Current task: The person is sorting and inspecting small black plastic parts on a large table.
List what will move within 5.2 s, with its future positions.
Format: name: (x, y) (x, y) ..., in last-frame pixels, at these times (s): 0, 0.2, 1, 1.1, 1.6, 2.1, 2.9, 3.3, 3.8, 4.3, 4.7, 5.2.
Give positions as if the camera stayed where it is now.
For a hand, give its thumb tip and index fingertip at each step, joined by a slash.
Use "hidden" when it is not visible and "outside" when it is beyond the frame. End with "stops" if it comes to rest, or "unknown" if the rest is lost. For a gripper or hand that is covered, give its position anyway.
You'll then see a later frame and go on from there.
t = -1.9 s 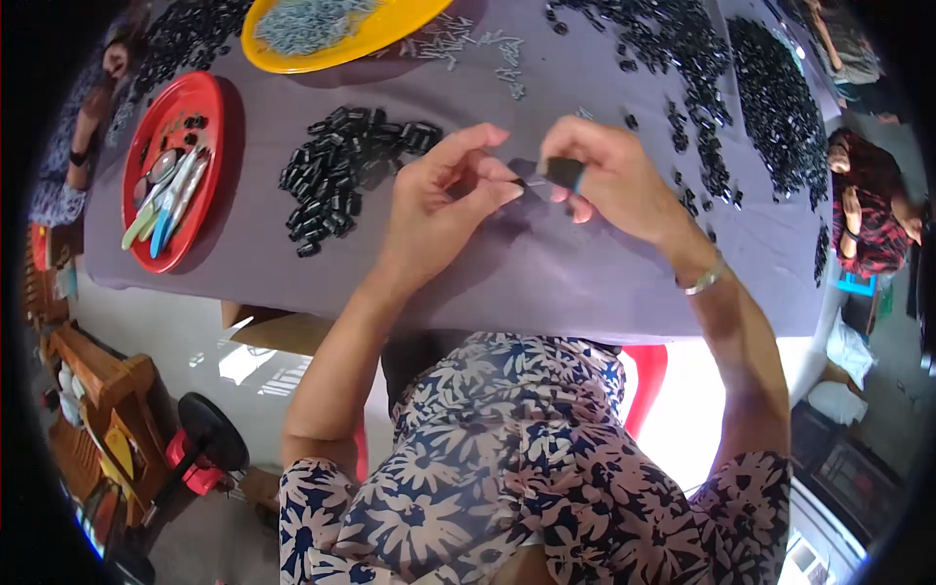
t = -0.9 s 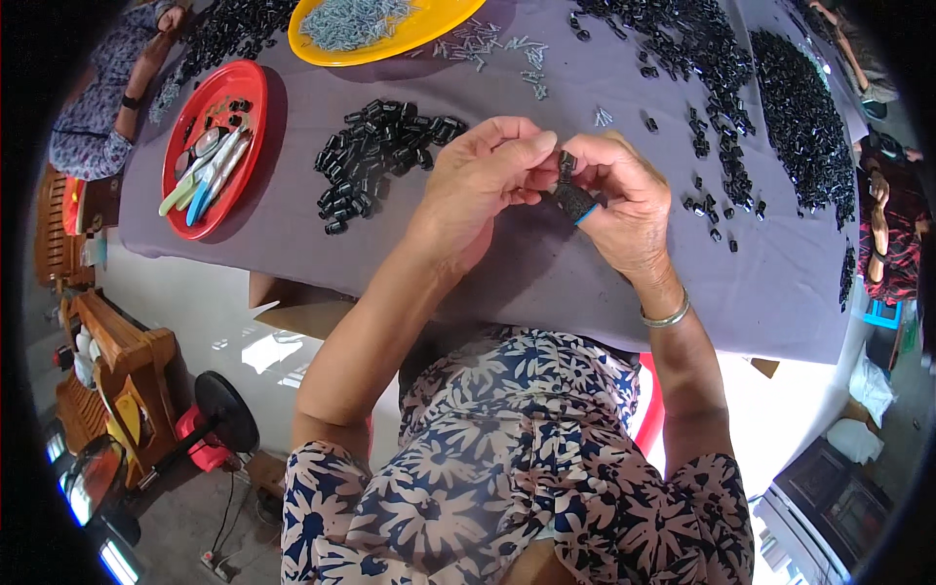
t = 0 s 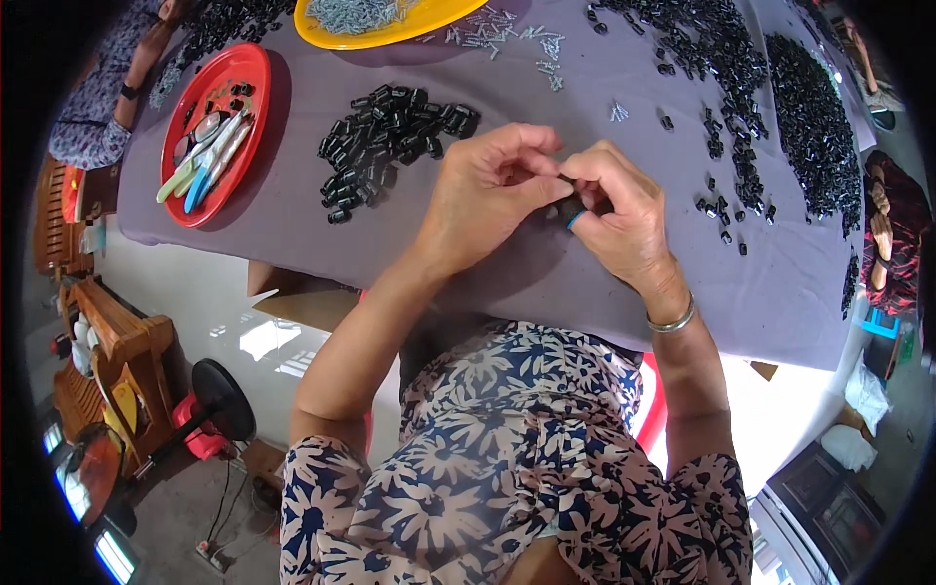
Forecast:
small black plastic part: (566, 181) (555, 186) (525, 184) (524, 183) (520, 195) hidden hidden hidden hidden hidden hidden hidden
small black plastic part: hidden hidden hidden hidden hidden hidden hidden hidden hidden (557, 182) (539, 172) (552, 173)
left hand: (561, 180)/(556, 151) (547, 196)/(546, 152) (525, 195)/(543, 143) (529, 196)/(545, 143) (530, 207)/(546, 148) (513, 191)/(522, 162) (521, 185)/(529, 165) (528, 190)/(531, 171) (532, 189)/(536, 171) (548, 201)/(540, 141) (529, 182)/(529, 141) (529, 179)/(539, 161)
right hand: (569, 192)/(563, 173) (575, 199)/(555, 176) (561, 184)/(558, 190) (561, 184)/(559, 193) (548, 190)/(549, 201) (580, 167)/(577, 181) (734, 243)/(734, 233) (744, 203)/(745, 187) (716, 207)/(702, 190) (584, 181)/(582, 172) (570, 165)/(546, 163) (596, 164)/(572, 151)

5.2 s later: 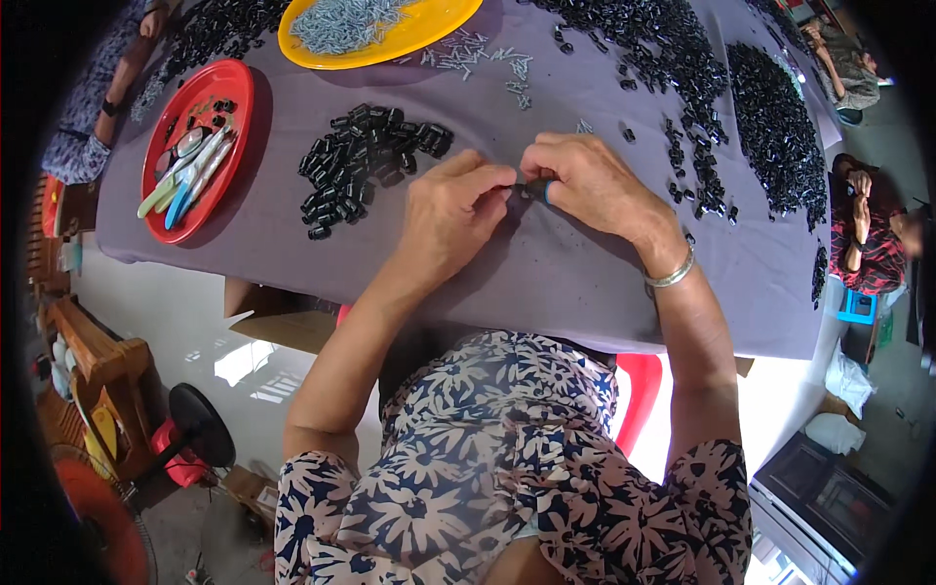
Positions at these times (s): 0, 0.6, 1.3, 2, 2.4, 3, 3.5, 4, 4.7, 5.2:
small black plastic part: (519, 187) (505, 184) (500, 185) (502, 188) (509, 191) (510, 189) (500, 188) (500, 190) hidden hidden
left hand: (498, 194)/(507, 176) (499, 194)/(503, 186) (491, 196)/(498, 182) (490, 196)/(497, 182) (499, 199)/(503, 187) (505, 199)/(507, 186) (504, 198)/(506, 188) (503, 197)/(509, 183) (490, 200)/(510, 152) (471, 189)/(484, 140)
right hand: (561, 176)/(538, 166) (530, 181)/(516, 175) (534, 194)/(510, 176) (582, 174)/(564, 156) (640, 134)/(629, 124) (553, 179)/(530, 164) (544, 191)/(521, 176) (543, 203)/(516, 185) (526, 214)/(519, 203) (507, 209)/(497, 196)

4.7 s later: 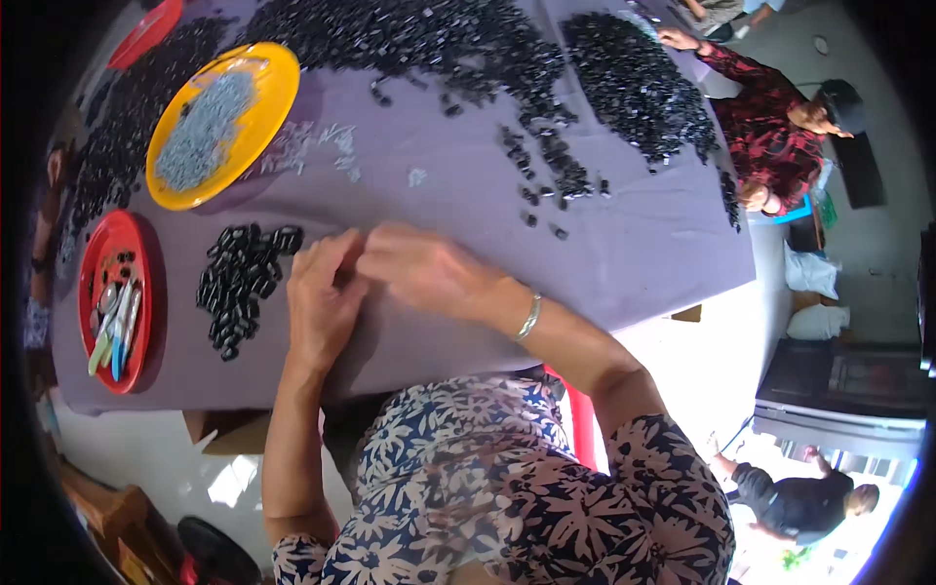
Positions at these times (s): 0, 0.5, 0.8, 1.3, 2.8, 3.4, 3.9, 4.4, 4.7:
left hand: (356, 279)/(353, 231) (340, 273)/(333, 226) (347, 279)/(327, 225) (347, 282)/(334, 230) (336, 300)/(333, 289) (340, 294)/(338, 284) (347, 292)/(343, 277) (379, 283)/(375, 263) (377, 277)/(371, 263)
right hand: (386, 281)/(373, 276) (369, 283)/(355, 276) (369, 264)/(358, 255) (374, 267)/(364, 264) (526, 157)/(500, 138) (514, 166)/(494, 157) (481, 199)/(471, 193) (406, 274)/(383, 263) (433, 182)/(420, 172)

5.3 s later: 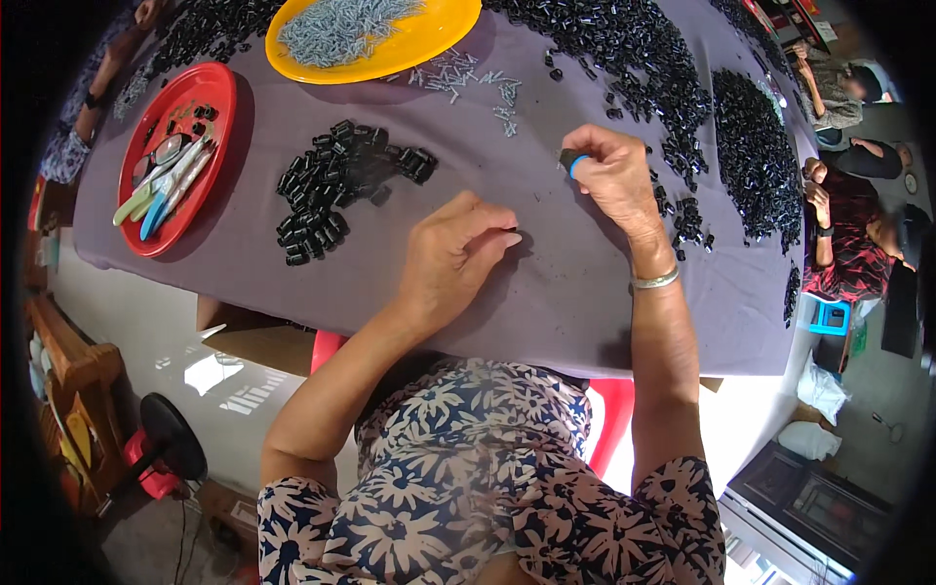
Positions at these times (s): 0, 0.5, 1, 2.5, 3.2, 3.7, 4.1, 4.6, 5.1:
small black plastic part: (513, 230) (503, 215) (502, 218) (504, 219) (506, 218) (497, 220) (504, 215) stops
left hand: (508, 239)/(511, 221) (501, 223)/(500, 208) (498, 229)/(498, 216) (505, 228)/(500, 218) (503, 226)/(499, 215) (494, 228)/(496, 212) (498, 225)/(496, 210) stops
right hand: (570, 162)/(562, 159) (542, 189)/(532, 192) (532, 218)/(515, 205) (525, 219)/(513, 210) (533, 212)/(522, 202) (532, 224)/(508, 208) (547, 207)/(531, 190) (536, 220)/(513, 207) (536, 226)/(513, 211)

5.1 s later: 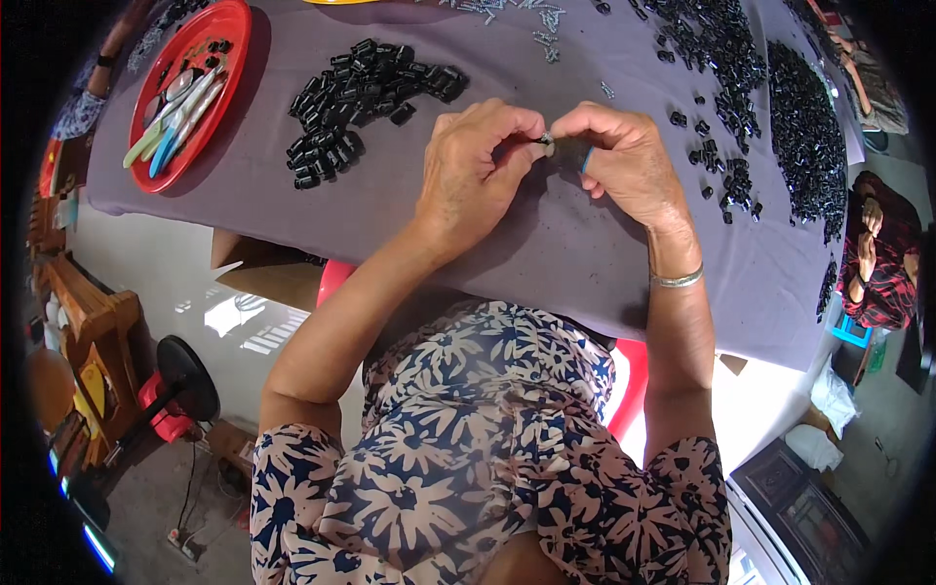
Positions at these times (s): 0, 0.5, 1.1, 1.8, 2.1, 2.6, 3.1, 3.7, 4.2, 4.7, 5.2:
right hand: (577, 162)/(553, 142) (575, 160)/(556, 144) (565, 141)/(547, 138) (556, 138)/(549, 138) (563, 145)/(555, 137) (554, 137)/(550, 140) (552, 131)/(545, 138) (547, 146)/(546, 126) (562, 133)/(550, 131) (543, 143)/(545, 144) (552, 130)/(548, 136)

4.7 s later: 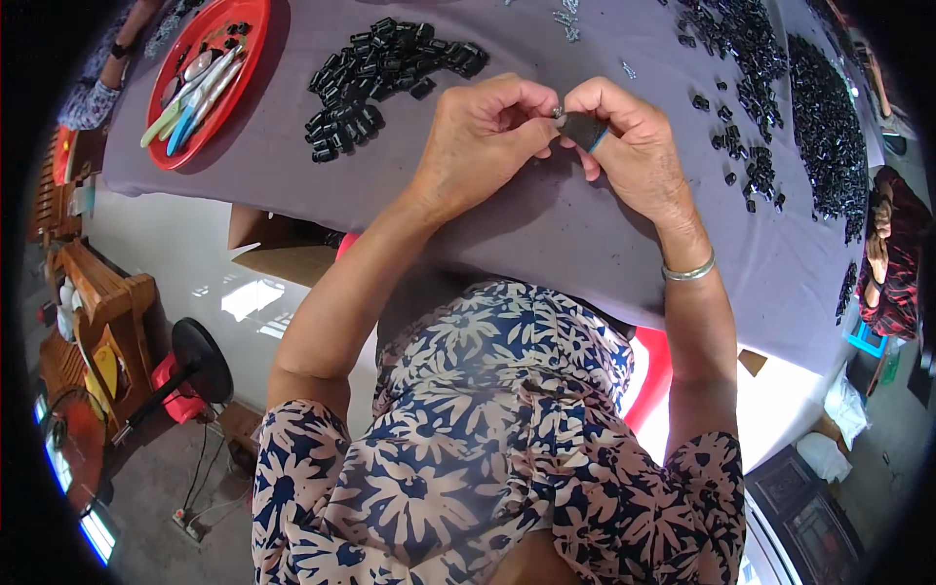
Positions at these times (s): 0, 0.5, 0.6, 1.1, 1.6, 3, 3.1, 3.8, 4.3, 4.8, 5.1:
small black plastic part: (557, 113) (555, 111) (557, 111) (556, 112) (557, 110) (561, 98) (559, 94) (566, 105) (570, 106) (551, 109) (548, 107)
left hand: (550, 123)/(558, 113) (554, 125)/(558, 116) (553, 121)/(557, 113) (550, 123)/(555, 111) (557, 123)/(561, 109) (554, 107)/(559, 95) (553, 106)/(556, 92) (550, 114)/(561, 98) (558, 114)/(567, 102) (540, 119)/(546, 105) (537, 123)/(542, 93)
right hand: (564, 120)/(565, 121) (573, 107)/(569, 112) (576, 105)/(570, 107) (567, 113)/(563, 113) (567, 104)/(570, 102) (578, 83)/(563, 112) (586, 82)/(568, 103) (589, 105)/(577, 96) (638, 79)/(629, 58) (576, 117)/(573, 101) (576, 119)/(572, 105)

